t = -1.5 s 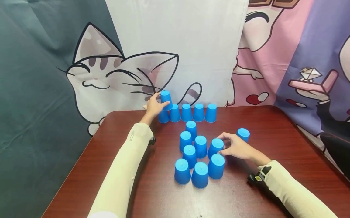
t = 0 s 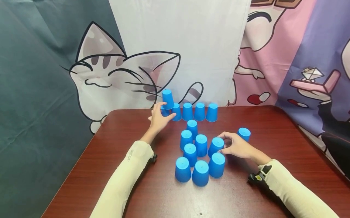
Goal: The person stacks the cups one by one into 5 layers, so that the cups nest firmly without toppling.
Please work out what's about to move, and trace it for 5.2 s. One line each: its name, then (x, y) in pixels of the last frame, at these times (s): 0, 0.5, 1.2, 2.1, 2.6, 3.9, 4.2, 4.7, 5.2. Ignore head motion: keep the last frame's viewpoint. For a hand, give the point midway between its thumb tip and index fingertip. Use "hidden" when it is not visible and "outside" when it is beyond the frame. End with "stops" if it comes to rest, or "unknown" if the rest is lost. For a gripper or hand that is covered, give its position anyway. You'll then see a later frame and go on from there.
blue plastic cup: (216, 147) (215, 146) (215, 142) (213, 130) (208, 123) (197, 111) (194, 108) (190, 102) (186, 100)
left hand: (170, 107) (180, 116) (185, 128) (187, 135) stops
right hand: (217, 147) (216, 145) (215, 140) (214, 127) (210, 118) (200, 106) (197, 103) (192, 97) (188, 95)

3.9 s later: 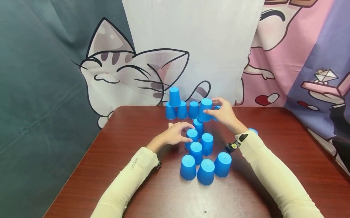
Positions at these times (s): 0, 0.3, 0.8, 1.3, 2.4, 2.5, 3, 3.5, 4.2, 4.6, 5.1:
blue plastic cup: (205, 110) (202, 107) (197, 101) (193, 99) (188, 98) stops
right hand: (208, 105) (205, 102) (200, 96) (196, 94) (190, 93) (191, 93) (193, 99) (192, 103) (198, 114) (198, 119) (199, 122)

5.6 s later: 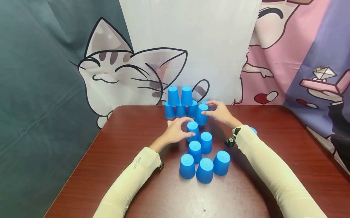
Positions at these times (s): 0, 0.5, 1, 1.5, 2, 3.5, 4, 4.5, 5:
blue plastic cup: (202, 114) (203, 104) (201, 99) (200, 97) stops
blue plastic cup: (192, 131) (195, 131) (198, 130) (201, 128) (205, 128) (205, 127) (205, 127) (208, 122) (210, 113)
left hand: (194, 127) (197, 127) (200, 125) (202, 125) (204, 125) (197, 132) (197, 142) (195, 148) (194, 147)
right hand: (203, 108) (205, 97) (203, 92) (202, 90) (202, 89) (207, 121) (206, 125) (210, 117) (213, 106)

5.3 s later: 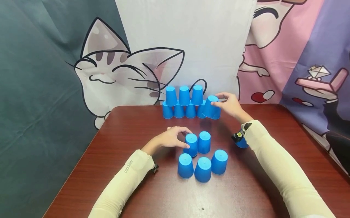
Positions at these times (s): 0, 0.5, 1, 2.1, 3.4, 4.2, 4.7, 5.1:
blue plastic cup: (210, 107) (212, 99) stops
blue plastic cup: (191, 145) (188, 140) (187, 136) (188, 135) (182, 114) (179, 107) (179, 99) (180, 95)
left hand: (191, 141) (188, 135) (186, 131) (188, 130) (179, 108) (177, 99) (177, 91) (178, 87)
right hand: (214, 99) (216, 91) (216, 89) (217, 92) (209, 128) (205, 135) (204, 137) (205, 131)

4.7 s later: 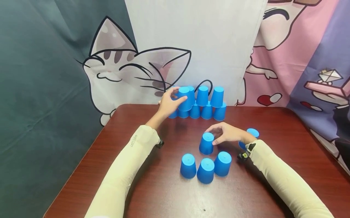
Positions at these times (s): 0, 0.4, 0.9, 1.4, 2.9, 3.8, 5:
blue plastic cup: (184, 99) (186, 95) (183, 89) (183, 84) (182, 81) stops
blue plastic cup: (207, 143) (208, 137) (211, 122) (211, 110) (203, 86) (198, 79) (197, 80)
left hand: (183, 91) (184, 87) (181, 82) (181, 76) (181, 74) (179, 77) (179, 78)
right hand: (208, 138) (209, 132) (214, 115) (214, 102) (206, 78) (201, 71) (199, 72)

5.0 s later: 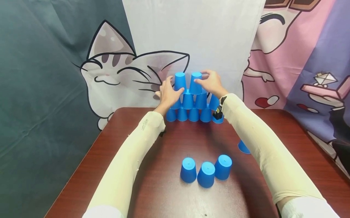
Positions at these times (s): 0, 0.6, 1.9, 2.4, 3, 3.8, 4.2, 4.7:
blue plastic cup: (223, 167) (223, 167) (223, 167) (223, 167) (223, 167) (223, 167) (223, 166) (222, 157)
left hand: (178, 81) (178, 83) (182, 102) (189, 109) (199, 128) (194, 153) (188, 162) (189, 167)
right hand: (198, 75) (198, 75) (209, 93) (216, 109) (222, 138) (224, 159) (226, 161) (226, 150)

